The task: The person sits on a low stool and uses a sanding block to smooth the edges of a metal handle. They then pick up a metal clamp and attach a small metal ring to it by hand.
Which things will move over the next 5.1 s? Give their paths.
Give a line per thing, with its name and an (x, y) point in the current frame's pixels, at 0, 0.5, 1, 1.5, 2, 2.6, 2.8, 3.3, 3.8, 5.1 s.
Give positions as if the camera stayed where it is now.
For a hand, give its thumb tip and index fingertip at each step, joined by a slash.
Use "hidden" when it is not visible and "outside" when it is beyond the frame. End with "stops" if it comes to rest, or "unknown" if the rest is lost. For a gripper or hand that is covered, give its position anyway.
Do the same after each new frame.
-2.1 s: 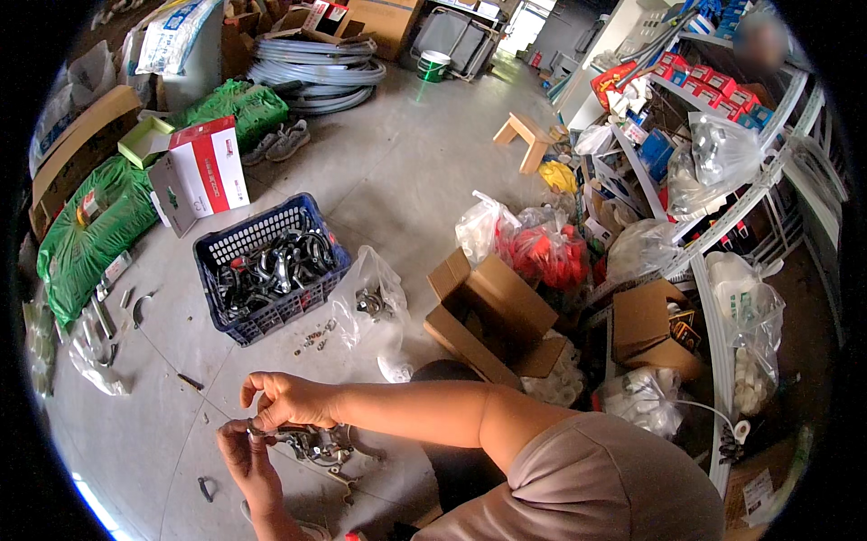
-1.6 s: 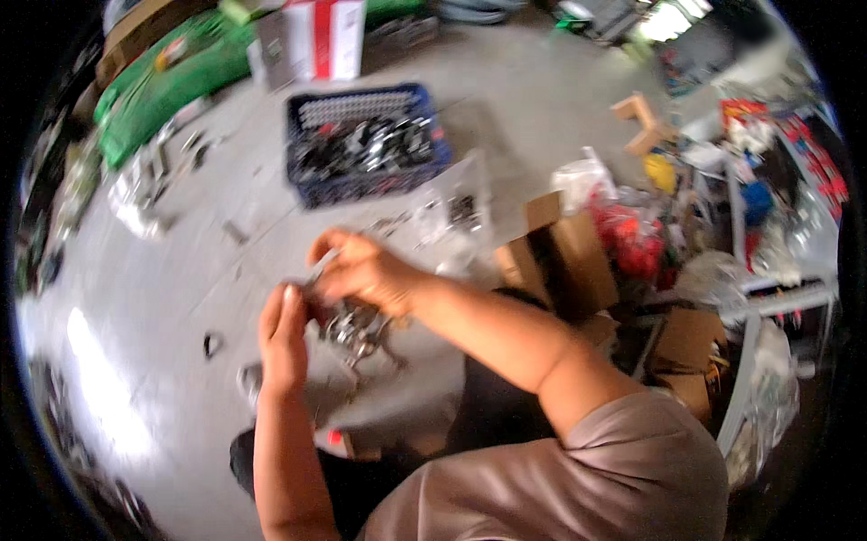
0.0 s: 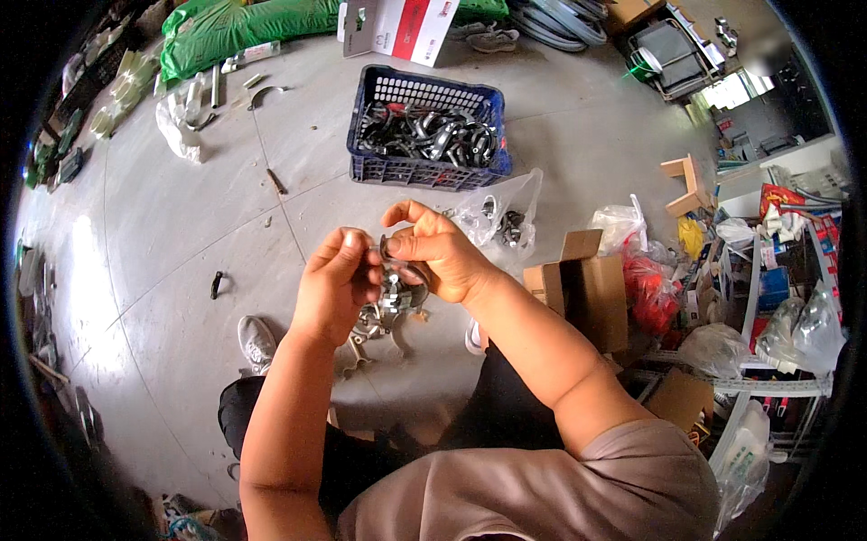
two-piece metal pipe clamp: (400, 268) (419, 253) (378, 246) (374, 265) (374, 265) (371, 243) (363, 246) (373, 238) (419, 224) (380, 228)
left hand: (352, 231)/(369, 243) (399, 308)/(389, 267) (364, 232)/(373, 229) (346, 230)/(366, 238) (343, 231)/(361, 236) (349, 235)/(355, 244) (344, 233)/(350, 242) (352, 244)/(358, 252) (324, 235)/(334, 240) (364, 235)/(374, 233)
right hand: (391, 242)/(389, 222) (425, 208)/(409, 199) (389, 235)/(392, 228) (359, 243)/(366, 230) (355, 251)/(364, 239) (372, 235)/(377, 229) (367, 240)/(370, 230) (387, 221)/(383, 206) (449, 177)/(450, 173) (432, 195)/(430, 207)

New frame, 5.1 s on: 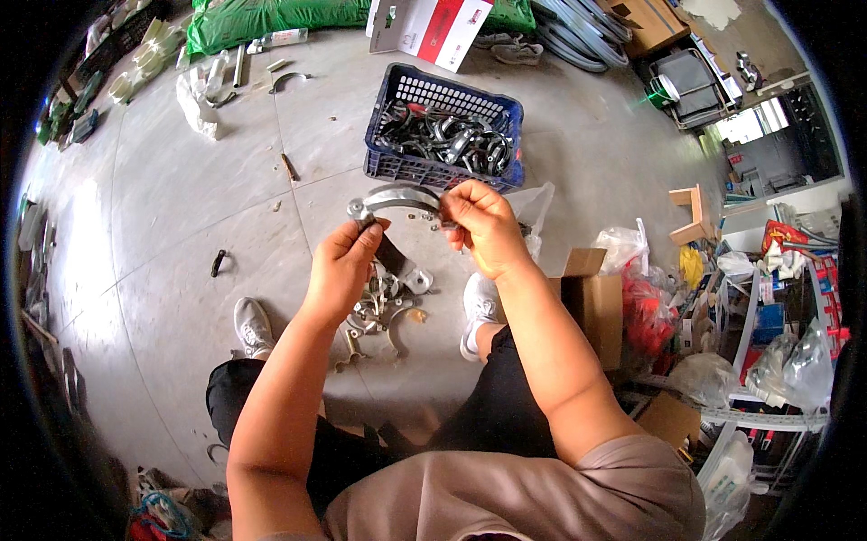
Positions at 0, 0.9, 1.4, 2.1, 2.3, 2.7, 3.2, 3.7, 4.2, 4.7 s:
two-piece metal pipe clamp: (393, 223) (384, 219) (399, 211) (385, 210) (383, 210) (387, 213) (391, 223) (412, 275) (408, 258) (417, 232)
left hand: (377, 228)/(386, 228) (364, 224)/(367, 221) (368, 215)/(374, 216) (341, 210)/(353, 215) (335, 212)/(345, 219) (340, 212)/(347, 218) (322, 197)/(329, 190) (422, 320)/(400, 234) (431, 298)/(395, 239) (346, 213)/(383, 217)
right hand: (448, 196)/(445, 207) (415, 228)/(420, 227) (433, 213)/(434, 225) (427, 211)/(415, 229) (430, 212)/(415, 227) (435, 222)/(427, 221) (421, 234)/(417, 228) (440, 259)/(422, 252) (419, 241)/(410, 227) (418, 230)/(414, 206)

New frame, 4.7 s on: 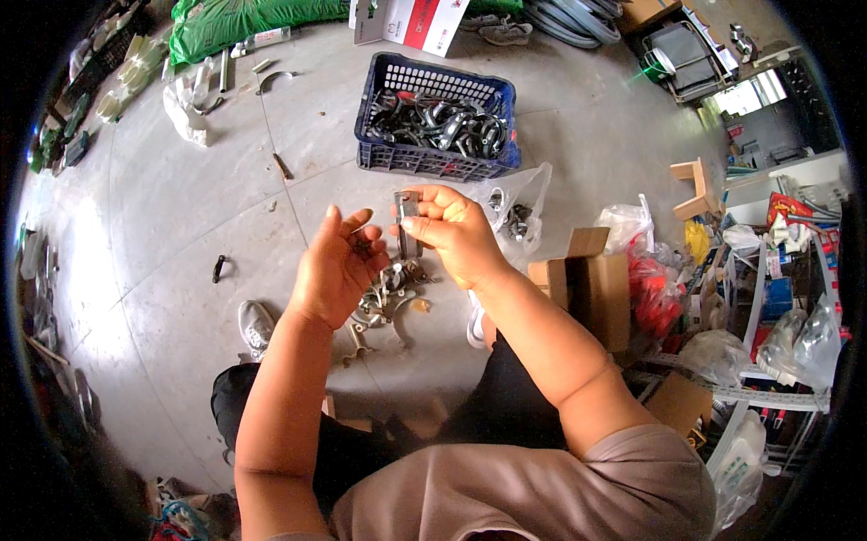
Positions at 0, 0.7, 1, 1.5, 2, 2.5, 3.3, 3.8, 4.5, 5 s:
two-piece metal pipe clamp: (408, 223) (416, 212) (407, 221) (386, 237) (376, 238) (376, 240) (399, 216) (387, 212) (378, 231) (382, 238)
small metal bolt: hidden (366, 228) (366, 230) (375, 223) (371, 225) (373, 223) (394, 219) (378, 218) (377, 238) (379, 245)
left hand: (333, 210)/(373, 211) (346, 218)/(352, 232) (346, 217)/(358, 225) (370, 230)/(369, 226) (368, 230)/(359, 231) (368, 228)/(364, 231) (341, 220)/(350, 223) (337, 222)/(343, 221) (348, 234)/(350, 223) (362, 244)/(368, 234)
right hand: (407, 221)/(402, 197) (415, 208)/(413, 184) (404, 218)/(401, 196) (387, 235)/(382, 211) (377, 243)/(372, 218) (378, 234)/(376, 223) (402, 223)/(406, 213) (387, 229)/(393, 216) (385, 244)/(387, 236) (390, 257)/(391, 247)

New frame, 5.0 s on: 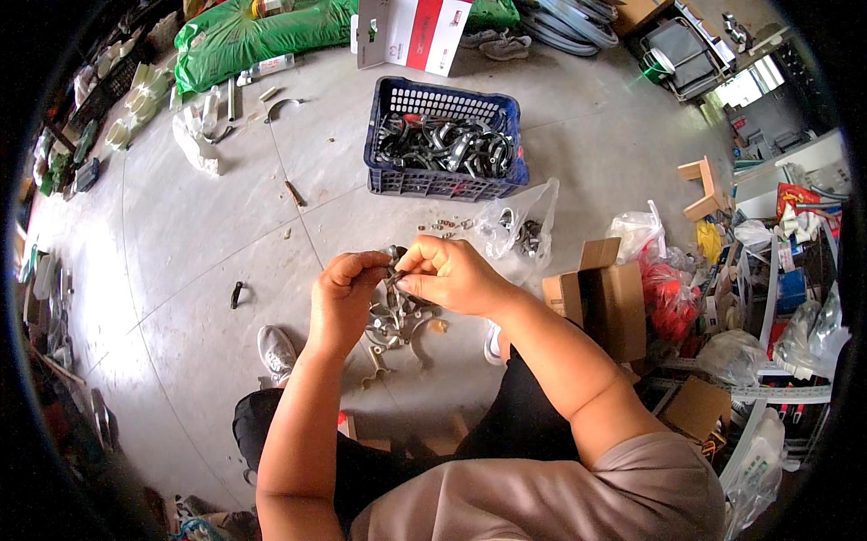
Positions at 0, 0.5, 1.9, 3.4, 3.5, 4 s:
two-piece metal pipe clamp: (394, 266) (399, 266) (399, 252) (396, 249) stops
left hand: (376, 273)/(381, 263) (381, 277)/(388, 264) (380, 265)/(380, 253) (378, 271)/(359, 236) stops

